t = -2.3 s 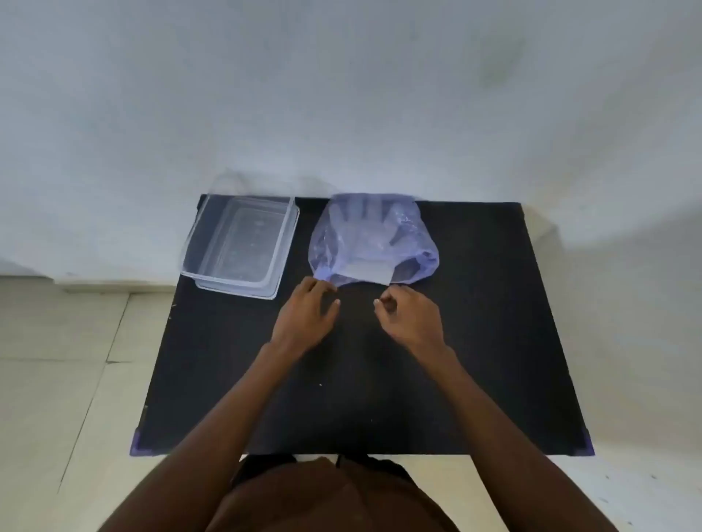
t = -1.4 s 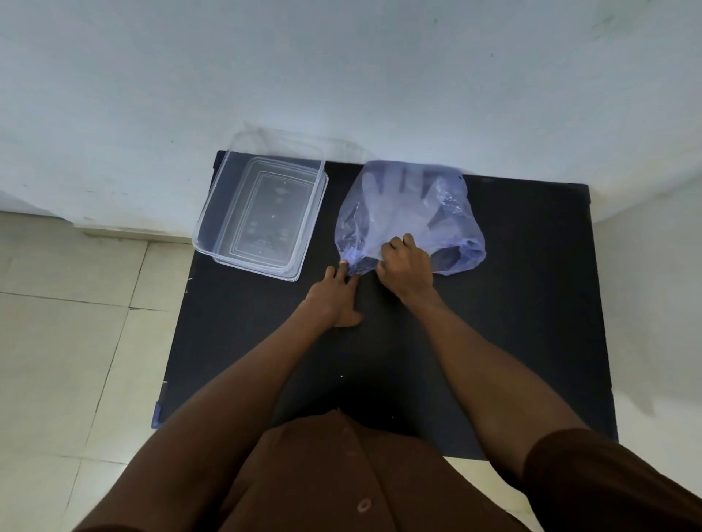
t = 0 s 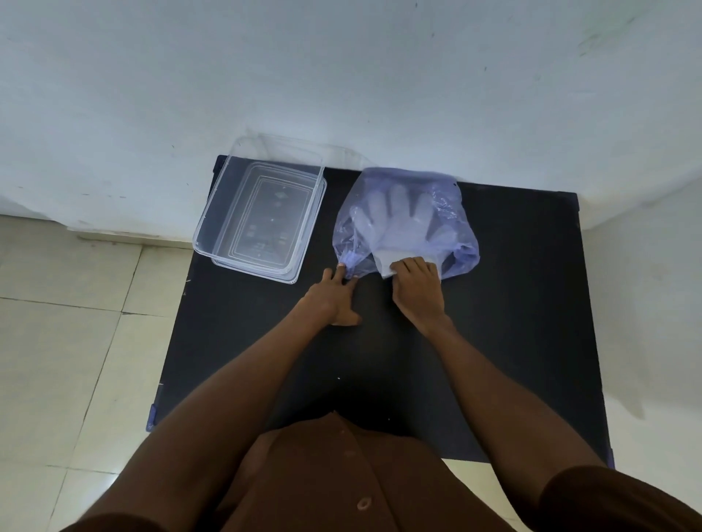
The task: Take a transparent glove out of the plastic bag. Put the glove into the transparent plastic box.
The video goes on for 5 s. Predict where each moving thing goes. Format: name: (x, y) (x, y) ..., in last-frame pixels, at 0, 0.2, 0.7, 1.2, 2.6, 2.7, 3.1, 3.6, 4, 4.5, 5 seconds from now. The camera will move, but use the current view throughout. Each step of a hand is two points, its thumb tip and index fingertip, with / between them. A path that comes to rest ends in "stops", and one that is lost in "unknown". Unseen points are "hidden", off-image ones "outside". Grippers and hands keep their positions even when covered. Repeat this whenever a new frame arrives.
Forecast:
transparent plastic glove: (403, 235) (402, 254) (401, 295) (400, 332) (401, 343) (401, 345) (402, 348) (402, 349) (411, 345) (421, 341) (407, 353)
left hand: (360, 320)/(356, 274) (359, 321)/(355, 274) (354, 323)/(355, 275) (351, 310)/(355, 276) (336, 388)/(360, 373) (338, 388)/(360, 373) (339, 391)/(359, 373) (337, 391)/(359, 373) (353, 372)/(363, 364) (369, 364)/(379, 349) (407, 342)/(413, 343)
right hand: (405, 284)/(399, 276) (403, 300)/(400, 292) (394, 335)/(393, 331) (384, 363)/(387, 359) (368, 372)/(383, 377) (374, 374)/(384, 376) (359, 386)/(379, 377) (379, 378)/(387, 383) (404, 372)/(414, 377) (417, 360)/(427, 363) (389, 388)/(397, 378)

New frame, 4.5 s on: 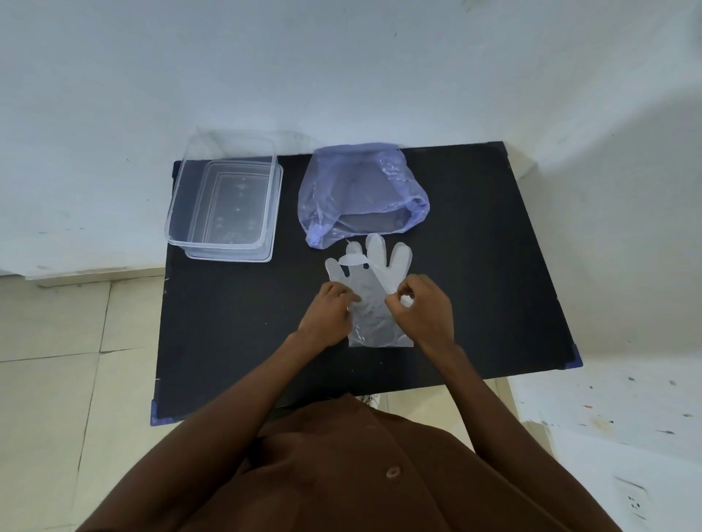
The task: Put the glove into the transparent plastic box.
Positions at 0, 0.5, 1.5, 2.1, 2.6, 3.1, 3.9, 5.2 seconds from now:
transparent plastic glove: (389, 272) (378, 282) (345, 317) (294, 249) (230, 194) (232, 194) (231, 203) (236, 206)
left hand: (352, 312)/(359, 300) (379, 279)/(385, 281) (335, 307)/(342, 296) (269, 240)/(261, 218) (198, 172)/(182, 150) (186, 180)/(196, 184) (194, 204)/(191, 187) (212, 224)/(214, 201)
right hand: (391, 293)/(400, 294) (370, 315)/(376, 308) (361, 304)/(358, 281) (310, 234)/(312, 210) (250, 180)/(248, 157) (245, 192)/(248, 171) (238, 208)/(251, 194) (237, 211)/(251, 199)

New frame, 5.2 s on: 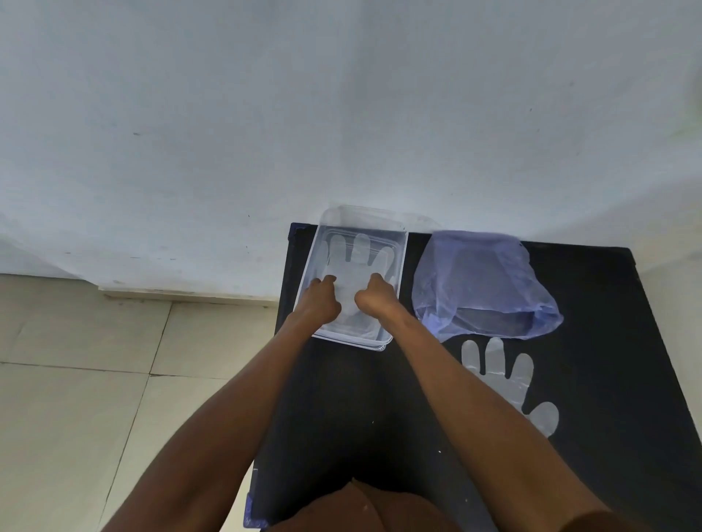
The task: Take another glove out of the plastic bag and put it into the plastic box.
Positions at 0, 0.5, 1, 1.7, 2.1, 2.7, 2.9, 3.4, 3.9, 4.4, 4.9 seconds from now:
transparent plastic glove: (502, 395) (502, 395) (502, 395) (491, 410) (491, 400) (495, 415) (493, 417) (489, 422) (485, 423) (475, 399) (414, 327)
left hand: (333, 304)/(334, 277) (385, 302)/(382, 290) (463, 409)/(461, 399) (489, 452)/(475, 436) (486, 436)/(471, 412) (485, 452)/(486, 420) (480, 436)/(474, 416) (478, 440)/(480, 415) (476, 441)/(475, 418) (469, 415)/(462, 372) (405, 338)/(402, 291)
right hand: (363, 296)/(373, 282) (412, 300)/(414, 290) (509, 416)/(509, 407) (529, 452)/(538, 445) (536, 432)/(542, 419) (534, 434)/(533, 408) (533, 440)/(528, 422) (525, 441)/(519, 421) (522, 446)/(511, 424) (510, 405)/(504, 384) (453, 329)/(450, 306)

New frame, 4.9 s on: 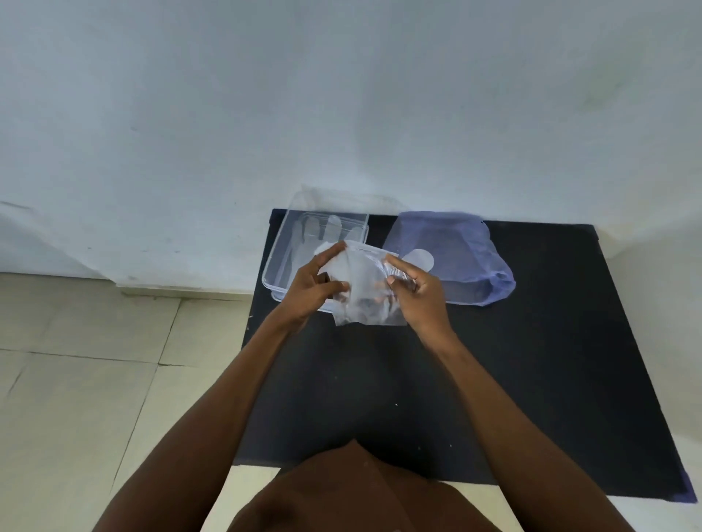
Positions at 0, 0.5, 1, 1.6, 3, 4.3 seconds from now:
transparent plastic glove: (364, 283) (317, 241) (320, 247) (315, 254) stops
left hand: (347, 285)/(346, 245) (306, 245)/(303, 204) (308, 262)/(304, 225) (298, 261)/(300, 236) (305, 268)/(309, 250) (304, 266)/(308, 255)
right hand: (389, 276)/(388, 258) (350, 240)/(347, 222) (335, 259)/(343, 241) (325, 262)/(333, 256) (324, 269)/(345, 256) (322, 259)/(328, 248)

